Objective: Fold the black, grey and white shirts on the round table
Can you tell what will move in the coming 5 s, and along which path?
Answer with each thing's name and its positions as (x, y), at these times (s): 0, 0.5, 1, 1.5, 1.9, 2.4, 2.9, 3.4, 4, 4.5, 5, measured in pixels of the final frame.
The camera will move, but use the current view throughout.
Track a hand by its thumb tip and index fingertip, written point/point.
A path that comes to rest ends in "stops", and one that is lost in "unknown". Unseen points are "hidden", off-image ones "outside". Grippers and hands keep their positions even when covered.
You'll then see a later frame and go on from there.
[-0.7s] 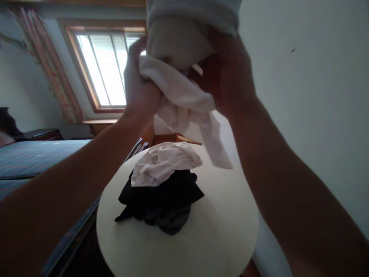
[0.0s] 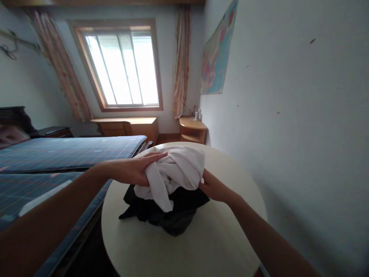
white shirt: (176, 171) (183, 147) (180, 178) (178, 176) (162, 154) (158, 145) (154, 141) (155, 139) (151, 143) stops
off-white shirt: (148, 190) (148, 190) (149, 193) (137, 173) (133, 156) (132, 151) (142, 152) (134, 147) (136, 153) stops
black shirt: (161, 208) (161, 208) (157, 210) (157, 203) (148, 171) (147, 162) (148, 160) (142, 159) (144, 162) stops
dark grey shirt: (175, 222) (175, 222) (176, 221) (170, 210) (157, 176) (156, 166) (157, 165) (160, 165) (157, 166) stops
left hand: (155, 185)/(170, 153) (161, 156)/(167, 150) (179, 178)/(179, 153) (172, 193)/(176, 163) (160, 163)/(159, 144) (155, 148)/(153, 136) (150, 142)/(147, 134) (164, 147)/(160, 132) (184, 179)/(182, 172) (185, 183)/(184, 175) (185, 183)/(184, 175)
right hand: (192, 180)/(187, 163) (198, 151)/(206, 131) (192, 200)/(187, 178) (179, 207)/(185, 183) (168, 175)/(172, 156) (169, 169)/(170, 157) (198, 172)/(199, 168) (198, 174)/(199, 168) (194, 177)/(194, 169) unknown

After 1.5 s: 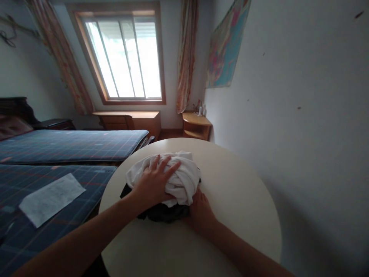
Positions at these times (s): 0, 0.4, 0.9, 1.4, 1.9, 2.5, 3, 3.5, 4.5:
white shirt: (181, 175) (164, 150) (160, 141) (156, 136) (157, 135) (152, 139) stops
off-white shirt: (136, 172) (132, 153) (131, 147) (142, 148) (132, 143) (150, 142) stops
black shirt: (157, 209) (148, 170) (147, 160) (148, 158) (140, 158) (143, 162) stops
dark grey shirt: (171, 214) (158, 174) (157, 164) (159, 163) (162, 163) (158, 164) stops
left hand: (174, 196)/(179, 163) (162, 161)/(161, 140) (156, 144)/(154, 132) (151, 137)/(148, 129) (166, 143)/(162, 127) (187, 179)/(185, 170) (188, 183)/(187, 174) (188, 183)/(187, 174) (164, 162)/(164, 149)
right hand: (182, 209)/(188, 184) (170, 174)/(175, 154) (171, 167)/(173, 154) (202, 171)/(203, 167) (202, 173)/(203, 167) (198, 177)/(198, 168) unknown

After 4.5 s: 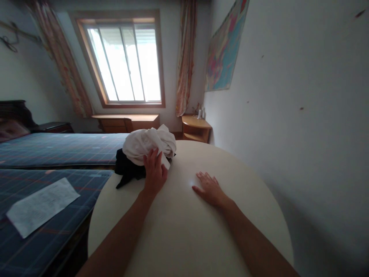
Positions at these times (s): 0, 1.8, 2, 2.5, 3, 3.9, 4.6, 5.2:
white shirt: (151, 143) (188, 174) (189, 173) (189, 196) (190, 220) (186, 201) (193, 195) (200, 194)
right hand: (193, 187)/(196, 173) (200, 183)/(199, 179) (202, 178)/(201, 175) (213, 170)/(209, 172) (208, 175)/(205, 184) (216, 176)/(217, 167) (226, 174)/(225, 169) (212, 189)/(212, 184)

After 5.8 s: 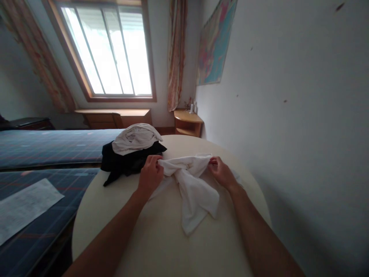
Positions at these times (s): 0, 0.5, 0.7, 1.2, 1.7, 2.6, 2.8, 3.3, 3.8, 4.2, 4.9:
white shirt: (190, 183) (191, 183) (188, 180) (191, 185) (196, 184) (194, 180) (187, 170) (182, 169) (183, 164) (185, 168) (188, 167)
left hand: (159, 166)/(163, 158) (162, 169)/(167, 166) (152, 160)/(154, 156) (166, 174)/(169, 165) (179, 197)/(182, 190) (185, 186)/(185, 186) (167, 166)/(167, 168) (157, 163)/(158, 164) (153, 161)/(154, 162) (156, 160)/(154, 161) (172, 175)/(171, 174)
right hand: (208, 166)/(208, 160) (204, 167)/(204, 163) (219, 157)/(219, 155) (209, 168)/(210, 155) (218, 161)/(217, 154) (214, 162)/(212, 152) (211, 161)/(208, 153) (199, 174)/(202, 158) (219, 156)/(219, 156) (226, 160)/(224, 156) (203, 172)/(206, 172)

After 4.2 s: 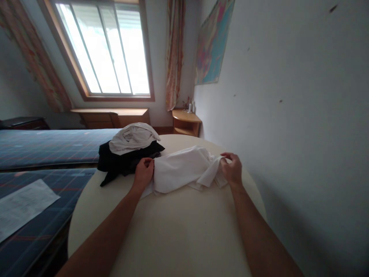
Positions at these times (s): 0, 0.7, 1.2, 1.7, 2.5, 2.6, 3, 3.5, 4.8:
white shirt: (183, 168) (186, 166) (192, 177) (189, 200) (187, 214) (187, 214) (185, 217) (183, 210) (182, 209)
left hand: (154, 160)/(153, 160) (170, 174)/(170, 173) (181, 190)/(179, 191) (183, 189)/(187, 176) (174, 179)/(174, 168) (172, 177)/(171, 167) (156, 177)/(154, 176) (160, 167)/(157, 156) (159, 175)/(161, 172)
right hand: (224, 159)/(222, 155) (201, 171)/(204, 171) (223, 154)/(219, 154) (202, 170)/(202, 160) (198, 178)/(199, 172) (197, 179)/(201, 182) (205, 179)/(207, 170) (207, 165)/(208, 153) unknown

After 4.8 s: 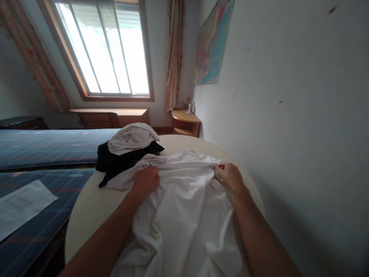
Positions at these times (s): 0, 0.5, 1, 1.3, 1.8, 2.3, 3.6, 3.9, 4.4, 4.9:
white shirt: (182, 209) (182, 208) (182, 208) (183, 206) (178, 207) (175, 194) (174, 194) (173, 195) (176, 191) (177, 190)
left hand: (158, 175)/(160, 173) (168, 182)/(169, 183) (179, 189)/(183, 183) (178, 193)/(180, 182) (183, 199)/(187, 190) (177, 191)/(181, 183) (180, 196)/(188, 190) (180, 196)/(188, 191) (183, 204)/(190, 194) (187, 226)/(191, 222)

